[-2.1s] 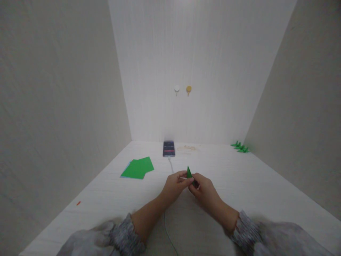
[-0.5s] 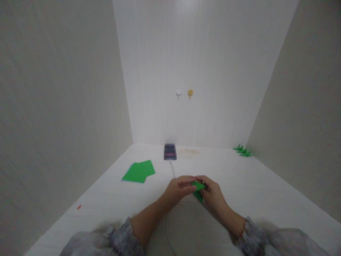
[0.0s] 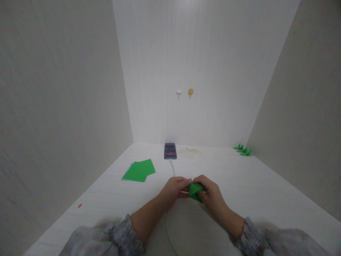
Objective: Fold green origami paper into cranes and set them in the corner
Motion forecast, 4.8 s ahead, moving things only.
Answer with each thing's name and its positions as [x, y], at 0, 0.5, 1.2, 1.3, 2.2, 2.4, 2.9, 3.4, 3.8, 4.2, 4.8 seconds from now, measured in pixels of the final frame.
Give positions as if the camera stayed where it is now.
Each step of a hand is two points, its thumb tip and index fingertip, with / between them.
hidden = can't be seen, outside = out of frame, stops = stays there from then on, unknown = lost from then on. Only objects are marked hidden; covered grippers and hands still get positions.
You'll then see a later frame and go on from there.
folded green origami paper: [196, 191] [193, 190] [192, 193] [192, 194] [189, 192] [182, 184] [192, 197] [194, 193] [196, 190] [198, 194] [195, 195]
left hand: [191, 180]/[191, 187] [190, 181]/[190, 183] [192, 182]/[192, 184] [192, 183]/[191, 184] [187, 180]/[187, 184] [181, 176]/[181, 180] [193, 184]/[191, 187] [194, 188]/[192, 188] [192, 186]/[191, 187] [193, 189]/[193, 191] [196, 190]/[193, 189]
right hand: [201, 192]/[193, 186] [197, 186]/[194, 178] [193, 185]/[192, 187] [192, 186]/[192, 188] [195, 184]/[195, 189] [198, 181]/[198, 186] [191, 187]/[196, 191] [193, 185]/[197, 189] [196, 181]/[199, 186] [196, 181]/[197, 186] [192, 183]/[192, 186]

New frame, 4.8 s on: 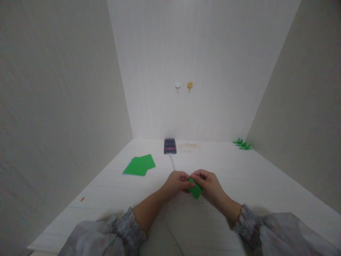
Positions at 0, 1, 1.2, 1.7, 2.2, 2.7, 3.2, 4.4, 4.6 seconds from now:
folded green origami paper: [195, 187] [192, 185] [191, 182] [188, 176] [193, 181] [192, 177] [191, 177] [193, 182] [192, 182]
left hand: [195, 183]/[193, 182] [193, 178]/[188, 178] [191, 176]/[188, 177] [186, 171]/[183, 173] [190, 176]/[187, 174] [191, 178]/[186, 171] [190, 178]/[187, 169] [190, 178]/[189, 174] [190, 178]/[189, 176]
right hand: [192, 176]/[192, 179] [193, 175]/[191, 179] [194, 175]/[192, 178] [196, 172]/[196, 177] [193, 177]/[195, 181] [195, 174]/[195, 178] [195, 175]/[194, 176] [199, 178]/[196, 177] [199, 178]/[196, 177]

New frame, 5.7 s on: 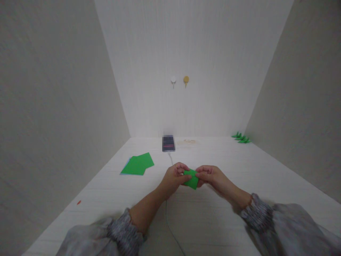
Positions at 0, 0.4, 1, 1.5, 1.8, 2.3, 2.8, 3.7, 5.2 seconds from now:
folded green origami paper: [191, 178] [191, 181] [192, 184] [192, 185] [191, 186] [190, 185] [190, 185] [191, 184] [182, 177]
left hand: [193, 177]/[188, 171] [193, 178]/[189, 173] [194, 180]/[190, 175] [193, 180]/[191, 176] [195, 181]/[190, 178] [194, 180]/[189, 177] [194, 181]/[189, 177] [195, 178]/[189, 174] [183, 174]/[175, 166]
right hand: [197, 174]/[195, 175] [198, 173]/[195, 178] [198, 177]/[196, 182] [197, 180]/[196, 184] [197, 181]/[196, 186] [196, 179]/[196, 185] [196, 180]/[196, 186] [195, 178]/[196, 183] [199, 172]/[201, 177]

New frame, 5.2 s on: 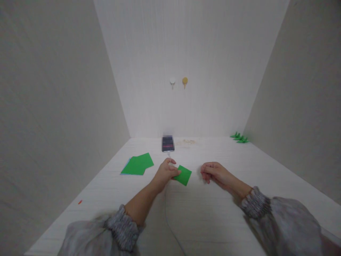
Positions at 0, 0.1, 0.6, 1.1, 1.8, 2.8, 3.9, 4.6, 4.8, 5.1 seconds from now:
folded green origami paper: [183, 175] [187, 177] [193, 179] [189, 172] [191, 175] [195, 177] [192, 170] stops
left hand: [184, 172]/[176, 164] [186, 172]/[179, 165] [188, 172]/[183, 164] [190, 170]/[182, 163] [193, 174]/[191, 170] [197, 177]/[190, 173] [190, 164]/[188, 164] [190, 163]/[188, 161] [191, 164]/[189, 162] [189, 161]/[187, 164]
right hand: [199, 169]/[201, 175] [197, 169]/[198, 175] [193, 173]/[196, 177] [193, 176]/[190, 164] [192, 175]/[192, 178] [194, 169]/[196, 174] [196, 166]/[196, 159] [195, 168]/[197, 162] [194, 169]/[197, 159] [194, 169]/[197, 157]

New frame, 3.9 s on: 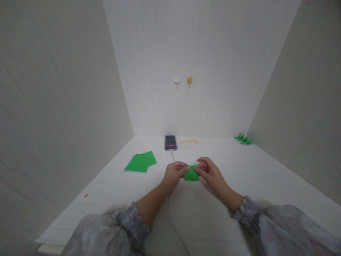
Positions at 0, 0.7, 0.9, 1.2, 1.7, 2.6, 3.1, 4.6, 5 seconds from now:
left hand: [191, 168]/[189, 167] [190, 167]/[189, 164] [191, 167]/[189, 165] [189, 165]/[188, 167] [190, 167]/[186, 163] [188, 167]/[182, 161] [189, 168]/[183, 161] [191, 167]/[186, 163] [190, 168]/[186, 163]
right hand: [196, 169]/[197, 163] [195, 171]/[197, 165] [194, 172]/[198, 163] [193, 172]/[198, 161] [194, 172]/[198, 162] [195, 174]/[197, 162] [195, 174]/[197, 162] [198, 172]/[196, 172] [199, 170]/[198, 173]

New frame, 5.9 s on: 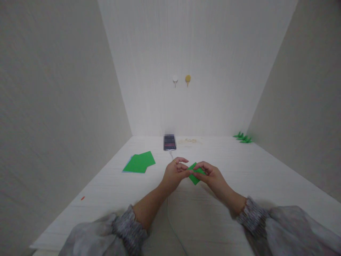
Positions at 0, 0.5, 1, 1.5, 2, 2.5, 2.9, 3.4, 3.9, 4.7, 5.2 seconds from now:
right hand: [194, 173]/[194, 170] [197, 170]/[196, 168] [196, 171]/[196, 168] [196, 172]/[196, 169] [196, 171]/[196, 168] [196, 170]/[196, 168] [196, 171]/[196, 167] [194, 172]/[193, 166] [194, 172]/[193, 175] [198, 165]/[196, 173] [194, 175]/[196, 177]

